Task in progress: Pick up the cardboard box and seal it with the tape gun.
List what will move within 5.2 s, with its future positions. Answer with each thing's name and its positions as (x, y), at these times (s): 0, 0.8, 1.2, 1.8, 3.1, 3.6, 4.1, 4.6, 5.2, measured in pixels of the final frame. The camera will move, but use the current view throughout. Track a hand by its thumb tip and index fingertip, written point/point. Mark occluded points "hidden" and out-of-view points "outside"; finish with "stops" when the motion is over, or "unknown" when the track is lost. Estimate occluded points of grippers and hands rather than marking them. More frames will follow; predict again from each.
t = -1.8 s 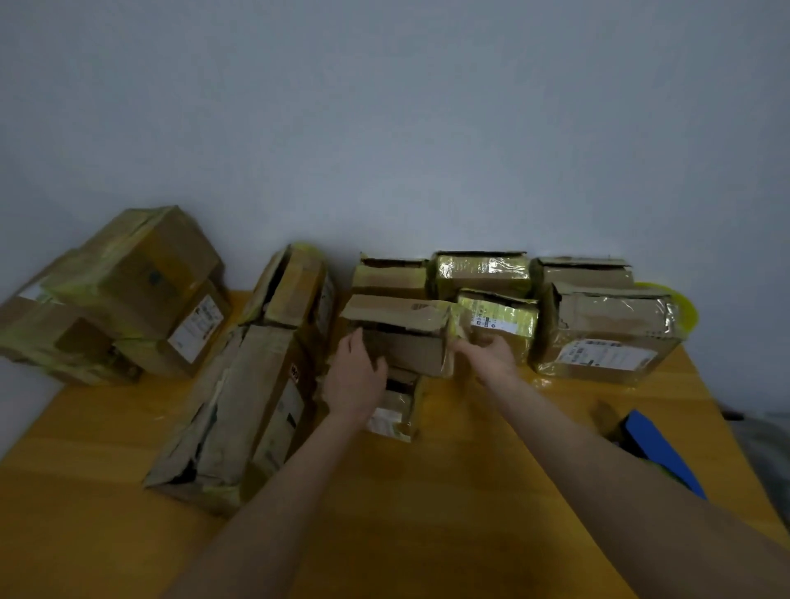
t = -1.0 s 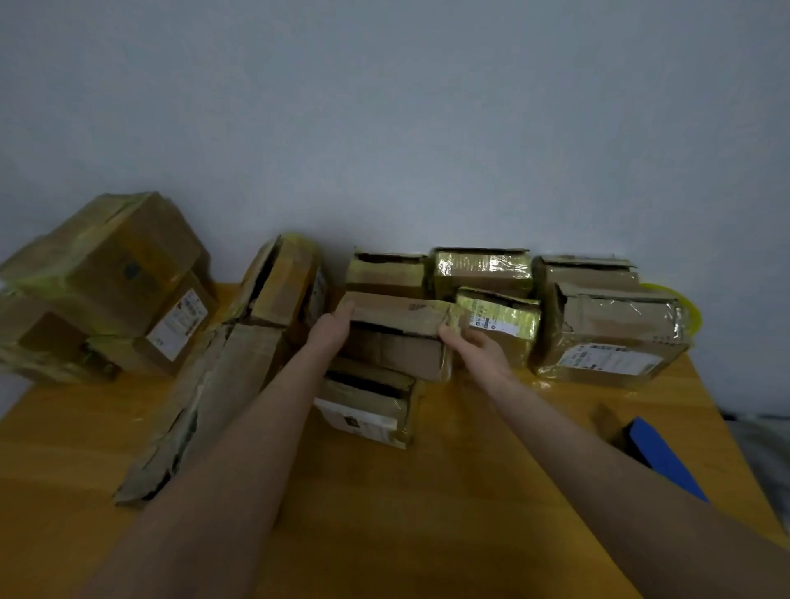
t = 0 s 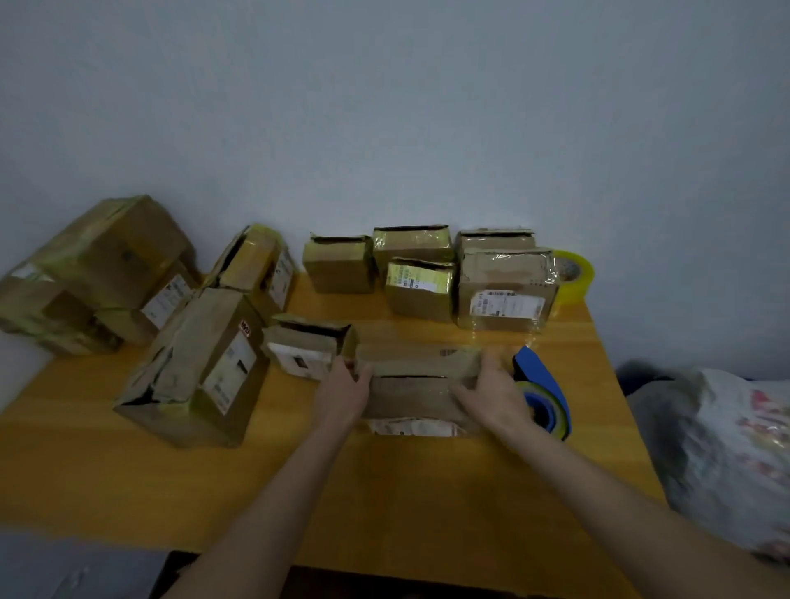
plain-topped cardboard box with a side label: (417, 390) (425, 400) (418, 401) (415, 394) (428, 413) (431, 423) (413, 430) stops
blue tape gun with yellow tape roll: (542, 394) (542, 394) (542, 394) (542, 394) (532, 404) (504, 357) (427, 373) (428, 377) (434, 383)
small open cardboard box with black-and-white label: (310, 348) (310, 348) (310, 348) (316, 326) (319, 332) stops
left hand: (368, 361)/(350, 362) (411, 421)/(379, 366) (412, 418)/(364, 361) (335, 343)/(318, 335) (399, 441)/(383, 372) (404, 440)/(393, 378) (362, 378)/(377, 374) (374, 374)/(378, 374) (339, 378)/(339, 389)
right hand: (453, 383)/(475, 365) (436, 423)/(454, 383) (457, 392)/(480, 385) (442, 386)/(484, 354) (543, 416)/(558, 430) (514, 364)/(511, 345) (442, 398)/(436, 364) (446, 404)/(437, 366) (443, 395)/(424, 351)

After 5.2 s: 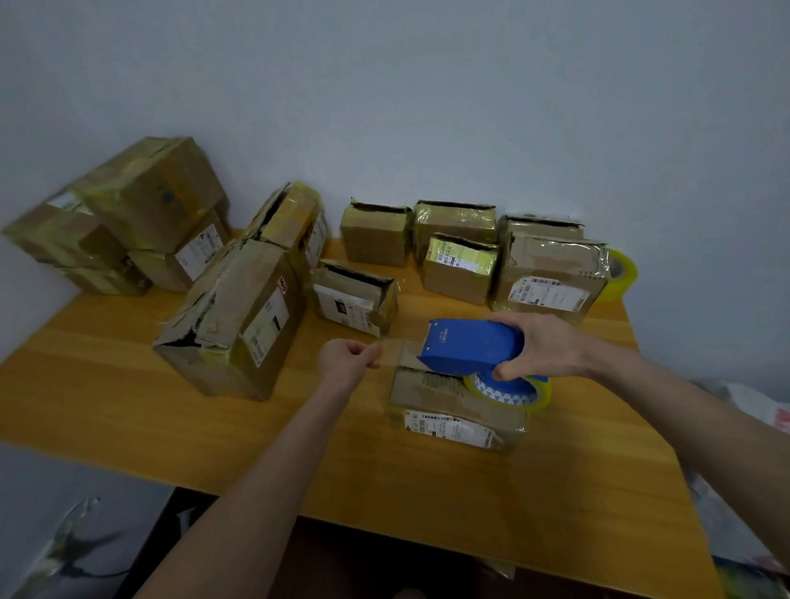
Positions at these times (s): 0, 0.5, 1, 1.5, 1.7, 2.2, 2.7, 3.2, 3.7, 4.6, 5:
plain-topped cardboard box with a side label: (454, 401) (454, 401) (462, 408) (467, 398) (470, 399) (466, 397) (470, 396) (468, 390) (436, 377) (424, 364) (432, 371)
blue tape gun with yellow tape roll: (483, 359) (476, 365) (473, 366) (545, 380) (539, 383) (547, 390) (595, 417) (576, 412) (594, 446) (549, 370) (544, 369)
left hand: (379, 344)/(378, 355) (391, 364)/(390, 377) (424, 408)/(415, 360) (422, 409)/(419, 357) (448, 411)/(445, 357) (451, 413)/(469, 370) (456, 412)/(473, 372) (530, 415)/(505, 367) (483, 404)/(480, 361) (472, 403)/(472, 355) (481, 339)/(480, 331)
right hand: (491, 372)/(474, 326) (476, 372)/(465, 329) (472, 378)/(462, 323) (558, 399)/(535, 354) (555, 403)/(534, 357) (558, 414)/(536, 359) (617, 438)/(583, 387) (598, 433)/(568, 389) (617, 469)/(583, 414) (557, 377)/(547, 340) (565, 385)/(533, 332)

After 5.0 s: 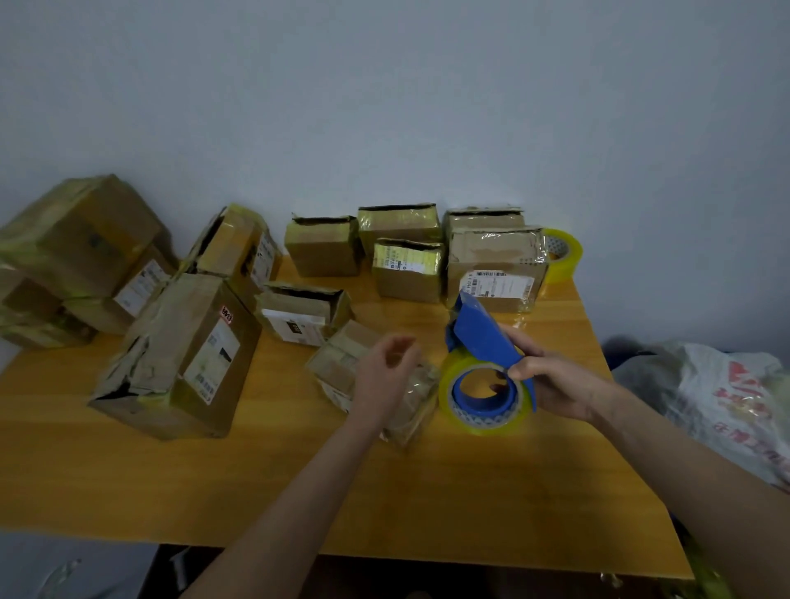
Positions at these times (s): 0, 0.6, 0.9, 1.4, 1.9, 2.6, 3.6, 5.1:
plain-topped cardboard box with a side label: (370, 380) (370, 380) (370, 380) (370, 380) (378, 383) (420, 354) (414, 352) (414, 352)
blue tape gun with yellow tape roll: (488, 366) (485, 373) (481, 372) (484, 372) (493, 346) (512, 359) (493, 375) (504, 386)
left hand: (421, 346)/(421, 337) (429, 335)/(427, 352) (421, 331)/(420, 357) (415, 354)/(416, 361) (384, 393)/(359, 357) (423, 403)/(435, 356) (424, 345)/(422, 361) (365, 385)/(365, 395)
right hand: (505, 381)/(473, 330) (508, 400)/(473, 341) (501, 405)/(468, 341) (502, 398)/(475, 341) (508, 369)/(480, 319) (525, 386)/(516, 341) (507, 397)/(495, 350) (522, 408)/(502, 360)

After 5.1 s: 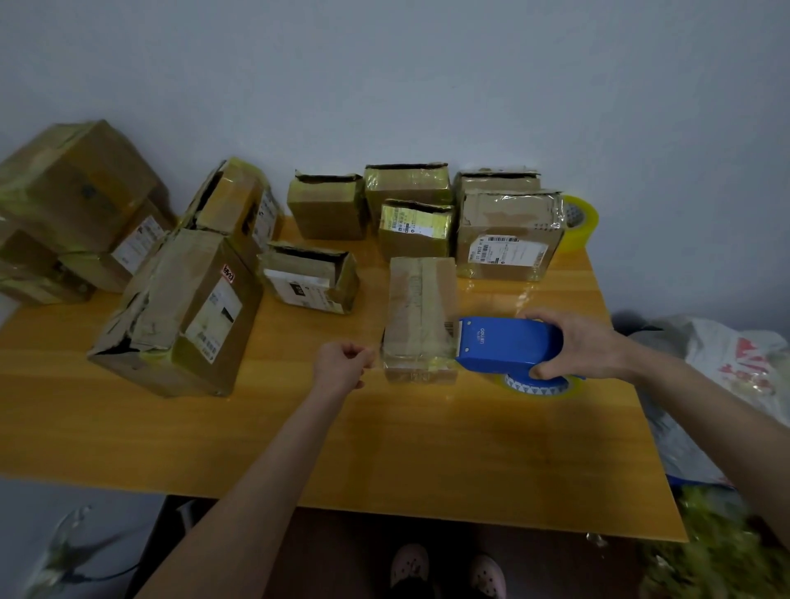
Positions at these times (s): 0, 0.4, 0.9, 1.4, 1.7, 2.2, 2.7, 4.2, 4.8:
blue tape gun with yellow tape roll: (513, 353) (510, 362) (512, 367) (553, 377) (523, 376) (511, 367) (508, 344) (526, 336) (526, 336)
left hand: (370, 348)/(370, 358) (372, 360)/(361, 339) (414, 385)/(439, 337) (418, 393)/(441, 340) (420, 394)/(443, 342) (421, 394)/(441, 340) (366, 345)/(368, 316) (427, 365)/(396, 302) (410, 362)/(396, 306)
right hand: (531, 375)/(513, 327) (525, 385)/(507, 336) (517, 392)/(502, 336) (569, 400)/(545, 347) (526, 392)/(511, 355) (504, 381)/(501, 357) (513, 325)/(509, 344) (419, 355)/(446, 305) (443, 364)/(445, 310)

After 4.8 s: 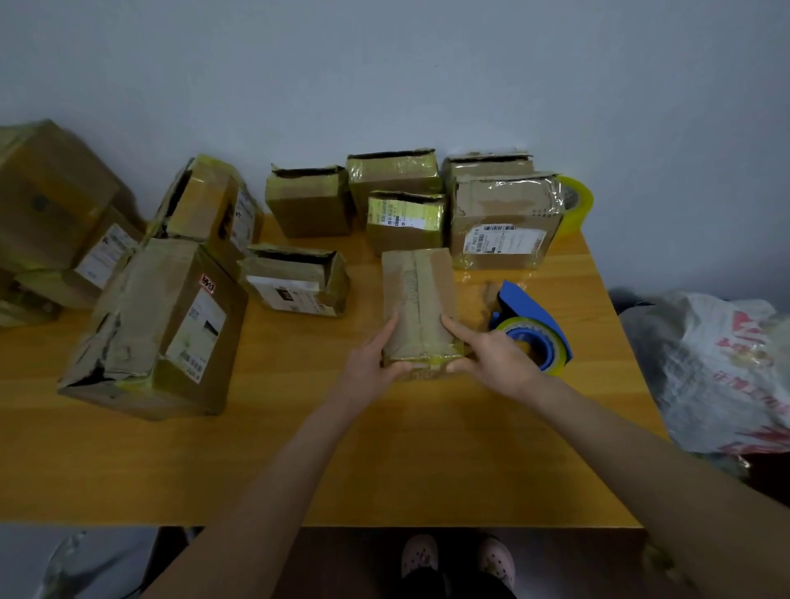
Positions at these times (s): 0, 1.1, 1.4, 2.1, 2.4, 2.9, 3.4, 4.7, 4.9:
plain-topped cardboard box with a side label: (420, 311) (410, 356) (405, 338) (445, 327) (446, 327) (446, 327) (446, 327) (446, 327) (451, 321)
blue tape gun with yellow tape roll: (532, 330) (522, 337) (529, 328) (542, 312) (550, 309) (523, 330) (565, 353) (541, 370) (542, 370)
left hand: (411, 365)/(392, 307) (406, 398)/(407, 318) (378, 346)/(418, 315) (441, 381)/(466, 332) (453, 277)/(449, 287) (441, 313)/(443, 320) (387, 363)/(387, 377) (382, 351)/(370, 329) (463, 383)/(482, 334)
right hand: (447, 365)/(445, 308) (528, 340)/(548, 347) (540, 343)/(548, 339) (541, 328)/(541, 297) (568, 347)/(535, 287) (533, 360)/(515, 291) (594, 376)/(559, 324) (561, 397)/(535, 343) (546, 398)/(537, 345)

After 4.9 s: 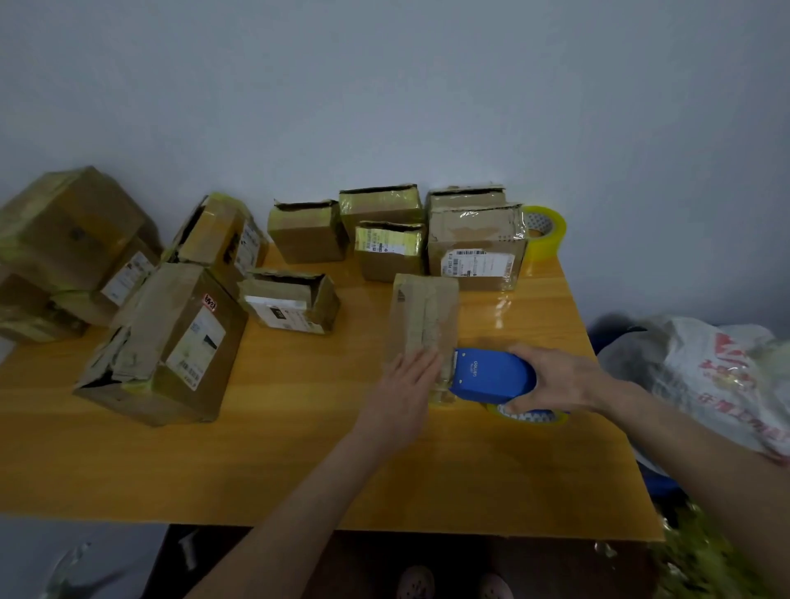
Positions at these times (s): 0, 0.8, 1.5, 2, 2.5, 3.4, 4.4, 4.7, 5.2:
blue tape gun with yellow tape roll: (501, 382) (524, 384) (503, 387) (542, 389) (505, 388) (528, 359) (533, 354) stops
left hand: (426, 392)/(443, 347) (415, 402)/(436, 354) (439, 413)/(448, 353) (432, 420)/(449, 358) (434, 420)/(448, 355) (361, 371)/(360, 357) (411, 388)/(381, 368) (431, 379)/(395, 328) (413, 383)/(393, 331)
right hand: (502, 407)/(499, 359) (536, 409)/(516, 357) (509, 405)/(486, 350) (544, 405)/(517, 340) (500, 403)/(479, 356) (530, 337)/(539, 348) (439, 386)/(463, 352) (428, 368)/(460, 318) (450, 381)/(451, 332)

